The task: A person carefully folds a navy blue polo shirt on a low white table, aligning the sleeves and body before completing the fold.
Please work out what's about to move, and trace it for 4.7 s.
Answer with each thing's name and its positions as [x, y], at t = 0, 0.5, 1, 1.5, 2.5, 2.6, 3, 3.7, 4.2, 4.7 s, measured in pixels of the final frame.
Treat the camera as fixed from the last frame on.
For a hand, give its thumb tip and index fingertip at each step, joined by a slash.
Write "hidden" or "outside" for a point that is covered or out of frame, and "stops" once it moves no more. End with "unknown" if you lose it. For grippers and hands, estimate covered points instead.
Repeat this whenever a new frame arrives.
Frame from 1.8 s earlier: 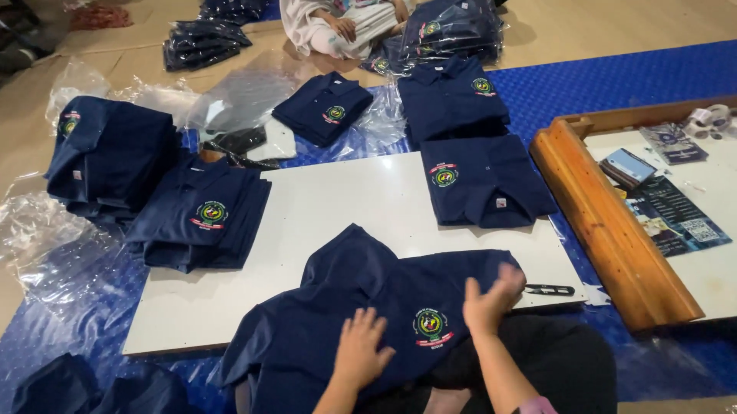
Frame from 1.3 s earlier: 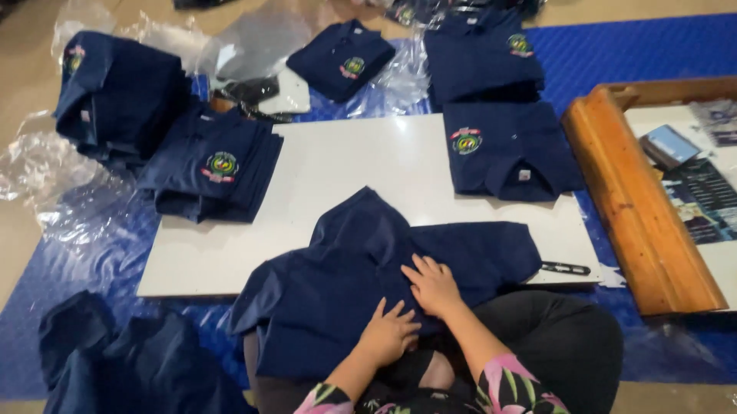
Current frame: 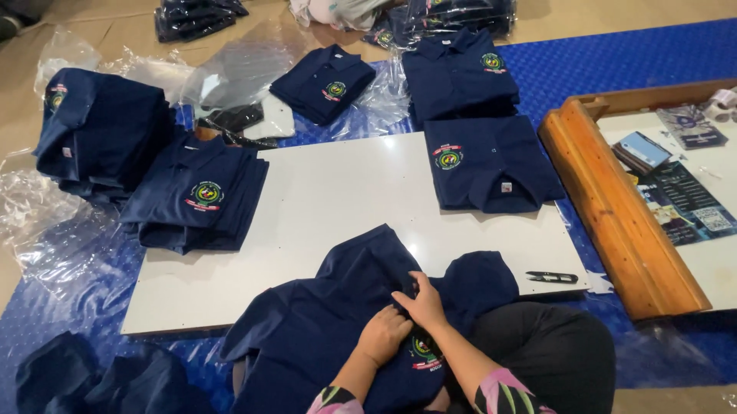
left hand: [407, 325]/[408, 329] [390, 313]/[393, 298] [381, 299]/[385, 303] [360, 292]/[362, 297] [351, 291]/[347, 289] [352, 289]/[347, 285] [349, 288]/[346, 288] [378, 296]/[383, 293] [379, 297]/[372, 276] [328, 284]/[325, 282]
right hand: [395, 294]/[409, 274] [401, 289]/[395, 288] [390, 306]/[386, 307] [385, 307]/[387, 305] [401, 315]/[395, 312] [390, 325]/[391, 316] [406, 301]/[403, 297] [378, 314]/[381, 291] [395, 294]/[398, 286] [403, 287]/[401, 283]

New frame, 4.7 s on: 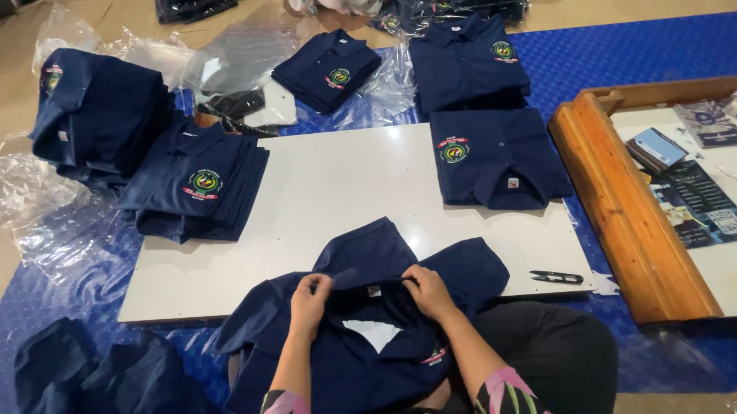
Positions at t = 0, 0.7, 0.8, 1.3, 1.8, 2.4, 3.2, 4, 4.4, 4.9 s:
left hand: [328, 277]/[325, 275] [328, 278]/[312, 252] [338, 279]/[310, 246] [347, 258]/[319, 233] [394, 351]/[388, 330] [349, 281]/[354, 277] [358, 307]/[365, 302] [363, 312]/[360, 316] [360, 314]/[360, 316] [363, 307]/[363, 310]
right hand: [404, 281]/[402, 277] [413, 268]/[411, 263] [410, 268]/[411, 264] [401, 237]/[398, 232] [383, 283]/[381, 279] [366, 299]/[365, 294] [367, 318]/[374, 313] [374, 316]/[375, 316] [374, 315]/[371, 317] [374, 306]/[373, 301]

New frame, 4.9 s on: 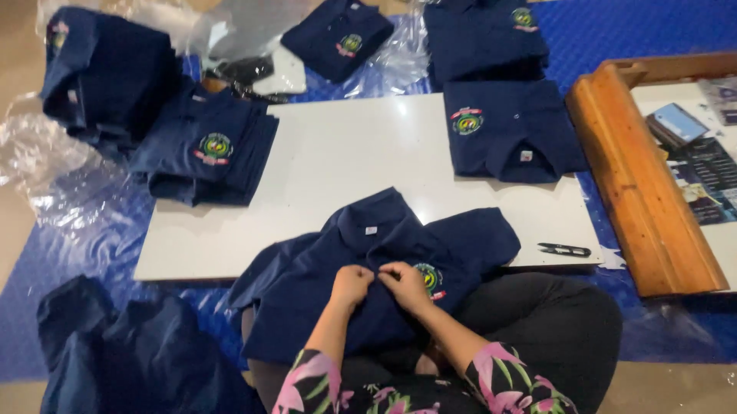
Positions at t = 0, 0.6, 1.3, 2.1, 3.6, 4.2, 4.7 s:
left hand: [370, 274]/[370, 277] [377, 277]/[372, 281] [375, 278]/[373, 280] [377, 281]/[377, 289] [384, 265]/[382, 278] [380, 268]/[371, 279] [378, 274]/[379, 282]
right hand: [381, 274]/[380, 269] [376, 284]/[379, 277] [380, 276]/[391, 281] [382, 278]/[381, 284] [388, 272]/[390, 276] stops

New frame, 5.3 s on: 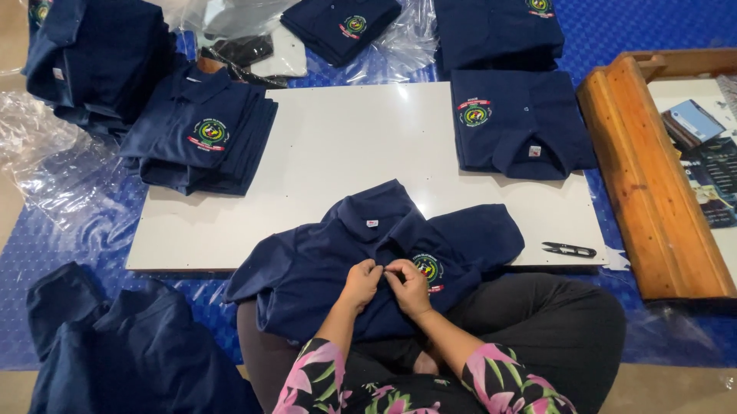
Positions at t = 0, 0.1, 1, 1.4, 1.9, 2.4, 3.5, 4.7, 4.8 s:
left hand: [378, 267]/[379, 275] [377, 266]/[379, 273] [382, 270]/[381, 275] [387, 279]/[387, 280] [386, 252]/[381, 246] [376, 246]/[373, 244] [377, 249]/[378, 248] stops
right hand: [385, 271]/[386, 268] [387, 272]/[387, 267] [391, 264]/[391, 265] [384, 261]/[397, 261] [404, 253]/[406, 254] [381, 240]/[391, 242] [382, 247]/[381, 249] [381, 249]/[387, 253] [380, 250]/[386, 255]

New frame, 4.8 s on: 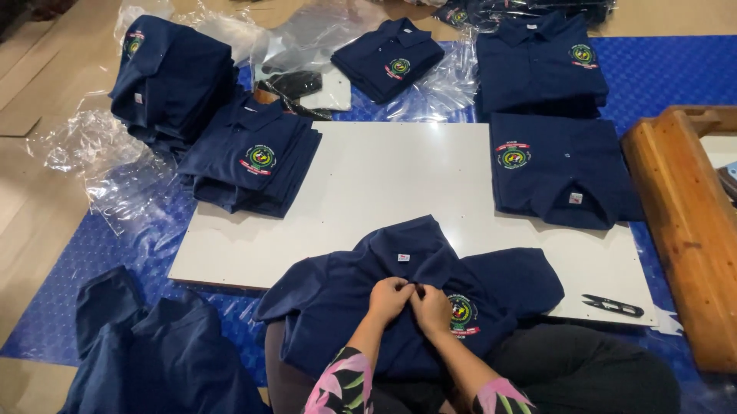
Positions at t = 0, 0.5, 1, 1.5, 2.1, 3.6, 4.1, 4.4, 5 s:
navy blue polo shirt with chest crest and white back lettering: [395, 305] [394, 305] [395, 306] [394, 309] [388, 311] [389, 310] [388, 306] [396, 309] [409, 311]
left hand: [414, 286]/[408, 283] [410, 287]/[408, 284] [406, 287]/[410, 285] [405, 286]/[401, 278] [450, 337]/[449, 299] [379, 277]/[377, 273] [423, 286]/[429, 271] [450, 321]/[442, 286] [360, 248]/[361, 244]
right hand: [412, 288]/[417, 293] [412, 291]/[416, 290] [412, 289]/[414, 287] [414, 289]/[417, 293] [424, 248]/[428, 239] [381, 235]/[392, 244] [434, 209]/[432, 213] [475, 264]/[477, 250] [493, 251]/[491, 243]

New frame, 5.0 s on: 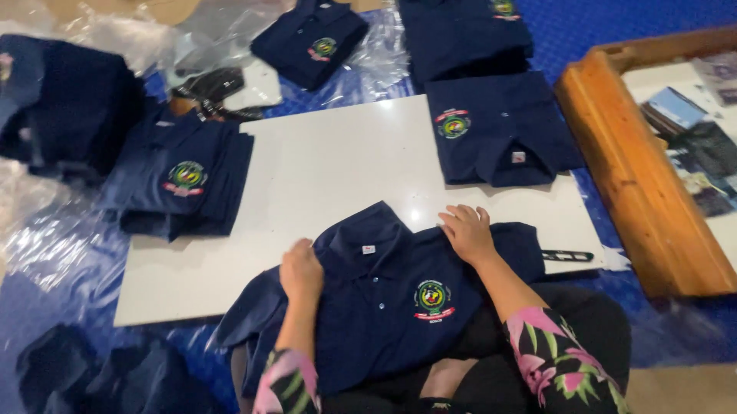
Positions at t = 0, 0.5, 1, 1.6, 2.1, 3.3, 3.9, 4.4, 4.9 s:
navy blue polo shirt with chest crest and white back lettering: [371, 301] [372, 307] [369, 300] [338, 315] [323, 328] [381, 202] [385, 223] [376, 239] [381, 77]
left hand: [309, 249]/[311, 244] [295, 266]/[290, 259] [271, 253]/[263, 248] [368, 369]/[372, 356] [361, 348]/[351, 350] [249, 285]/[239, 279] [250, 290]/[254, 291] [256, 259]/[244, 232] [187, 171]/[148, 154]
right hand: [444, 225]/[441, 217] [438, 229]/[438, 232] [441, 218]/[446, 231] [381, 249]/[383, 235] [319, 269]/[323, 262] [552, 219]/[567, 209] [517, 231]/[516, 229] [511, 178]/[507, 173] [587, 85]/[603, 56]

